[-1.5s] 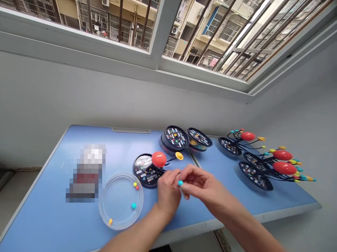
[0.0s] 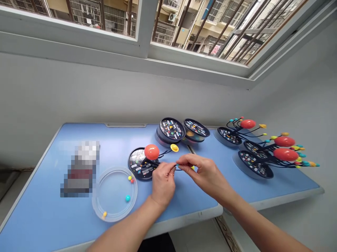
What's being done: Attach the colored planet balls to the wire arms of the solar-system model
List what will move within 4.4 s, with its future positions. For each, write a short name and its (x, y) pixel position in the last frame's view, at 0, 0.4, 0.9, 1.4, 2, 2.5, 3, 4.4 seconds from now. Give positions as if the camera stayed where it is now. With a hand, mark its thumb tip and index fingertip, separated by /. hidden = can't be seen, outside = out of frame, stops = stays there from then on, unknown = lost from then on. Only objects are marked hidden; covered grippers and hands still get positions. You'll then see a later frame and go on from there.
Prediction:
small teal planet ball: (127, 198) (127, 198) (127, 198) (127, 198) (127, 198) (127, 198) (127, 198) (153, 203)
left hand: (173, 167)/(180, 165) (173, 168)/(182, 172) (172, 169)/(181, 174) (172, 169)/(180, 176) (170, 166)/(175, 161) (161, 196)/(174, 191) (153, 223)/(167, 225) (151, 204)/(153, 206)
right hand: (180, 162)/(178, 167) (179, 163)/(177, 169) (174, 162)/(178, 174) (174, 163)/(180, 176) (184, 164)/(178, 162) (180, 169)/(176, 163) (170, 156)/(166, 157) (167, 206)/(160, 204)

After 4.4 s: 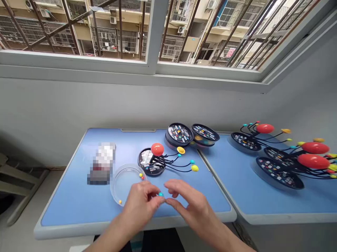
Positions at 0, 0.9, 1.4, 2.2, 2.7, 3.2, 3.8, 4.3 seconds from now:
small teal planet ball: (161, 194) (176, 172) (175, 171) (178, 166) (174, 165) (171, 165) stops
left hand: (159, 194)/(161, 197) (167, 173)/(169, 163) (169, 168)/(173, 163) (168, 169)/(174, 165) (168, 168)/(175, 165) (170, 168)/(177, 167) (170, 170)/(177, 174) (168, 171)/(176, 175)
right hand: (172, 193)/(165, 190) (175, 171)/(171, 163) (174, 171)/(171, 167) (179, 165)/(177, 162) (172, 166)/(172, 164) (171, 166)/(170, 164) (171, 165)/(170, 167) (169, 164)/(172, 172)

